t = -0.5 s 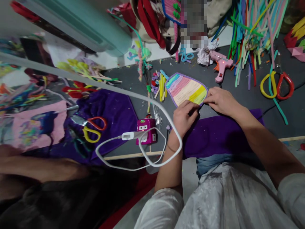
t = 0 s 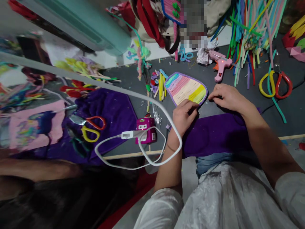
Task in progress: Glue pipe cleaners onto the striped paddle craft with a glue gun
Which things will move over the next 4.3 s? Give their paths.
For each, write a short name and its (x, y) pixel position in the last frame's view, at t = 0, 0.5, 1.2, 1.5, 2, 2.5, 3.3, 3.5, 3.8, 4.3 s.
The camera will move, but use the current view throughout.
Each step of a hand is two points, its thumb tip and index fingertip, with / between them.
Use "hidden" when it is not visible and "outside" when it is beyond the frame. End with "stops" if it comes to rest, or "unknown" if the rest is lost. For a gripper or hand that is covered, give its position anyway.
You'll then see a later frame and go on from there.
striped pipe-cleaner paddle craft: (187, 90) (186, 90) (186, 91) (186, 90) (182, 86) (182, 78) (213, 107) (209, 107) (205, 107) (200, 108)
left hand: (196, 109)/(199, 108) (195, 109)/(198, 105) (193, 110)/(193, 111) (193, 110)/(194, 110) (193, 106)/(195, 107) (198, 100)/(197, 99) (211, 79)/(209, 77) (214, 79)/(209, 77) (202, 78)/(200, 79) (196, 81)/(193, 81)
right hand: (214, 97)/(208, 99) (206, 104)/(199, 107) (206, 103)/(200, 105) (212, 93)/(210, 93) (201, 98)/(204, 90) (196, 93)/(200, 90) (215, 76)/(215, 73) (209, 76)/(212, 75) (210, 76)/(210, 77) (208, 80)/(207, 80)

